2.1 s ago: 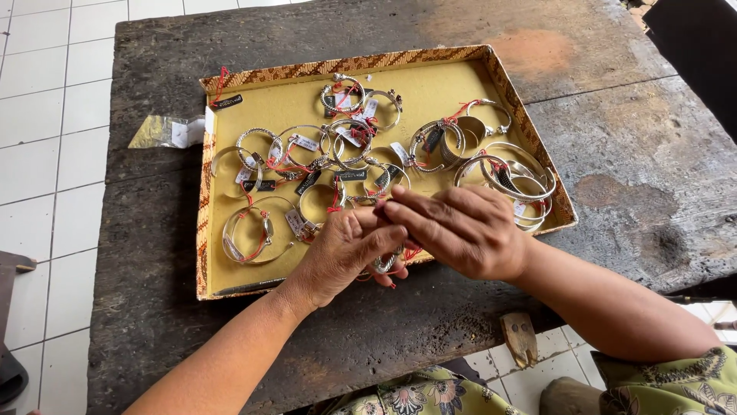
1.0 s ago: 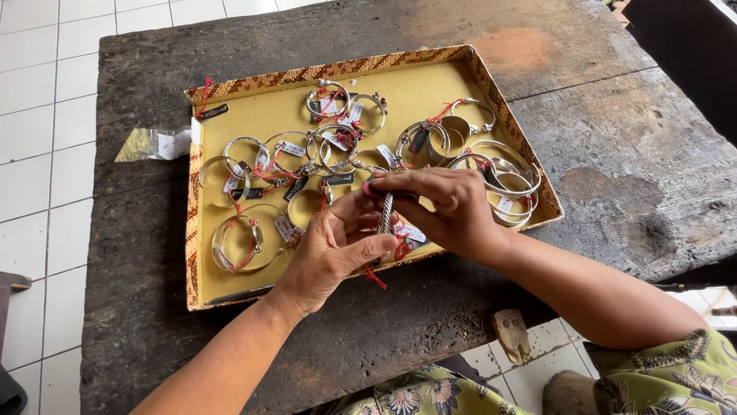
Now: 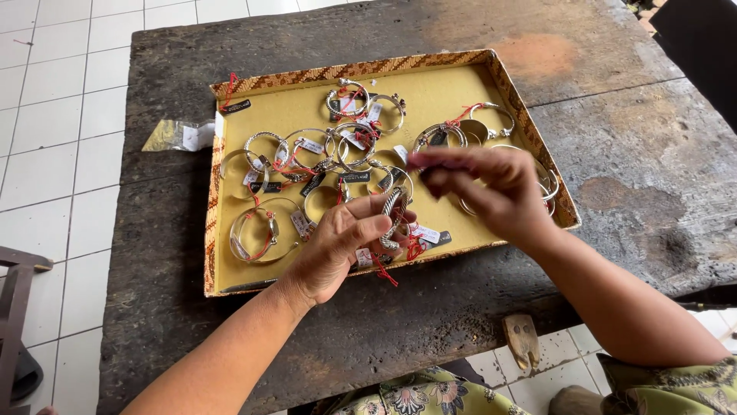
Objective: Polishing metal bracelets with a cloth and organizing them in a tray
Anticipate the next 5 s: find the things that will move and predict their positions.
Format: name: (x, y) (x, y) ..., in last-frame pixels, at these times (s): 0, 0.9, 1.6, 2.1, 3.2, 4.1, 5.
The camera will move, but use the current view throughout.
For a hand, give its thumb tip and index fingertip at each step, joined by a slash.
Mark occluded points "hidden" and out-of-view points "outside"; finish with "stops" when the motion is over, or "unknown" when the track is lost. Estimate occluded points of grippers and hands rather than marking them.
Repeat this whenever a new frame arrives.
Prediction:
twisted silver cuff bracelet: (393, 217) (409, 205) (402, 204) (397, 202) (400, 211) (382, 214) (380, 240)
small maroon polishing cloth: (435, 168) (421, 186) (416, 187) (413, 181) (437, 161) hidden hidden
left hand: (390, 224)/(408, 205) (409, 236)/(407, 218) (391, 212)/(390, 237) (364, 191)/(377, 217) (371, 197)/(390, 206) (365, 189)/(395, 199) (387, 213)/(402, 208)
right hand: (426, 178)/(412, 157) (410, 180)/(408, 191) (406, 184)/(407, 172) (422, 166)/(402, 163) (442, 148)/(425, 140) (382, 208)/(406, 209) (396, 219)/(367, 191)

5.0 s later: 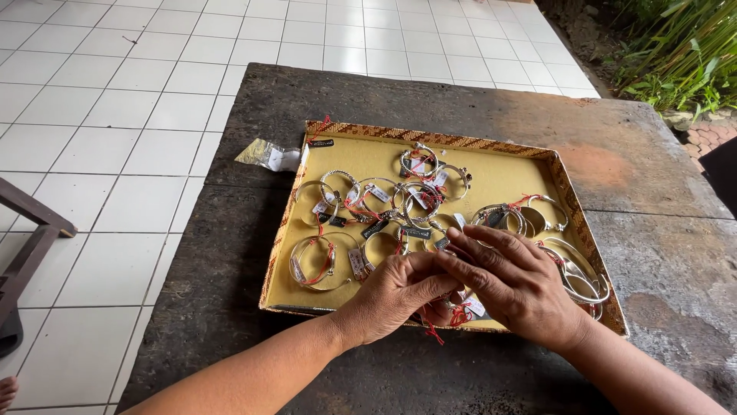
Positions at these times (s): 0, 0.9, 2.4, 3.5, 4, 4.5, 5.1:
twisted silver cuff bracelet: (442, 302) (463, 295) (446, 296) (450, 297) (458, 280) (462, 275) (465, 275)
small maroon polishing cloth: hidden (475, 279) hidden hidden (475, 266) (483, 240) (476, 249)
left hand: (456, 279)/(468, 277) (455, 282)/(457, 296) (464, 293)/(453, 307) (461, 308)/(457, 309) (451, 275)/(455, 272) (441, 264)/(449, 263) (441, 271)/(445, 263)
right hand: (464, 286)/(443, 254) (462, 281)/(462, 269) (458, 293)/(451, 255) (475, 287)/(470, 296) (470, 262)/(463, 281) (486, 229)/(461, 249) (474, 244)/(462, 266)

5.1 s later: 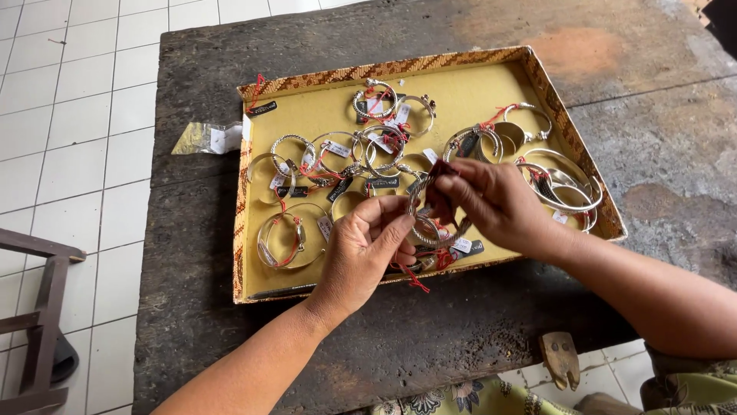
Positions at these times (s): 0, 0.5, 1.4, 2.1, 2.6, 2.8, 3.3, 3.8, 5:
twisted silver cuff bracelet: (438, 214) (431, 240) (431, 234) (433, 232) (433, 221) (438, 221) (444, 244) (446, 244) (450, 233)
small maroon polishing cloth: (441, 184) (424, 215) (431, 207) (440, 212) (468, 217) (465, 213) (449, 205) hidden (462, 213)
left hand: (410, 218)/(415, 207) (424, 230)/(424, 225) (427, 234)/(423, 230) (422, 235)/(424, 229) (414, 227)/(417, 218) (418, 232)/(423, 220) (431, 239)/(434, 227) (446, 254)/(443, 246) (430, 236)/(431, 236)
right hand: (436, 181)/(430, 207) (434, 205)/(421, 202) (437, 204)/(428, 194) (445, 199)/(435, 191) (457, 212)/(443, 233) (450, 195)/(440, 224) (436, 213)/(442, 222) (433, 211)/(434, 237) (438, 176)/(433, 210)

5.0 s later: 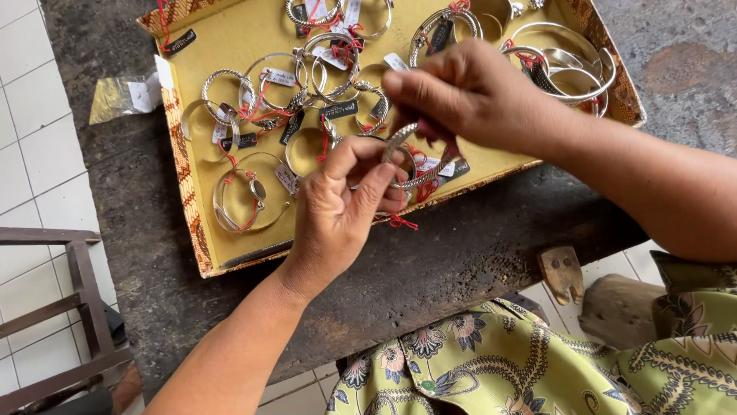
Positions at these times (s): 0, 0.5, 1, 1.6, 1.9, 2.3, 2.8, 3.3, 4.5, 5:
twisted silver cuff bracelet: (415, 157) (393, 146) (404, 159) (407, 184) (397, 148) (400, 157) (402, 167) (407, 157) (400, 151) (392, 151)
small maroon polishing cloth: (428, 127) (389, 93) (419, 130) (418, 99) (418, 86) (392, 127) (389, 148) (410, 118) (401, 124) (415, 93)
left hand: (389, 166)/(395, 164) (367, 155)/(374, 149) (372, 161)/(380, 153) (393, 169)/(391, 168) (375, 159)/(375, 155) (383, 167)/(385, 163) (384, 168)/(387, 165) (384, 168)/(387, 164) (377, 167)/(378, 165) (361, 155)/(366, 155)
right hand: (388, 83)/(396, 130) (394, 106)/(378, 106) (395, 108)/(420, 162) (390, 146)/(368, 126) (415, 93)/(406, 109) (389, 128)/(396, 121) (379, 132)/(384, 119) (410, 132)/(374, 131) (394, 141)/(383, 118) (422, 110)/(413, 112)

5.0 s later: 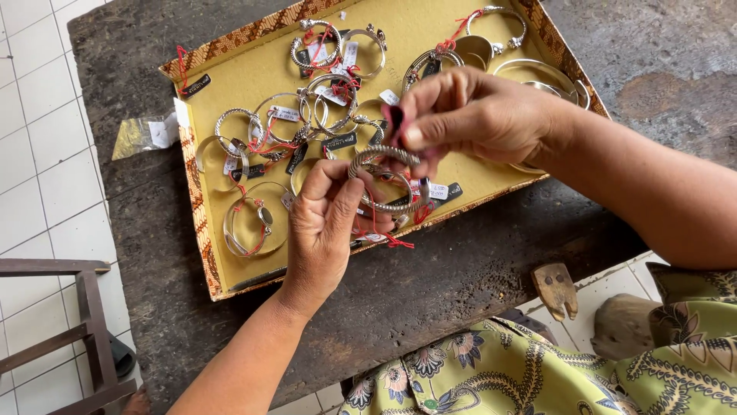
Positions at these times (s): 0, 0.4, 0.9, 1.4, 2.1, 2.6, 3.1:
twisted silver cuff bracelet: (386, 180) (386, 174) (371, 159) (377, 172) (353, 160) (372, 172) (361, 169)
small maroon polishing cloth: (403, 129) (390, 144) (401, 79) (380, 144) (388, 131) (384, 149) (379, 146)
left hand: (357, 184)/(362, 183) (371, 194)/(371, 188) (347, 184)/(348, 180) (389, 210)/(384, 205) (363, 196)/(362, 189) (388, 210)/(385, 206) (345, 188)/(356, 187)
right hand: (409, 144)/(402, 145) (381, 157)/(371, 138) (403, 86)/(383, 93) (380, 162)/(371, 140) (392, 128)/(373, 136) (368, 167)/(368, 167) (380, 155)/(366, 139)

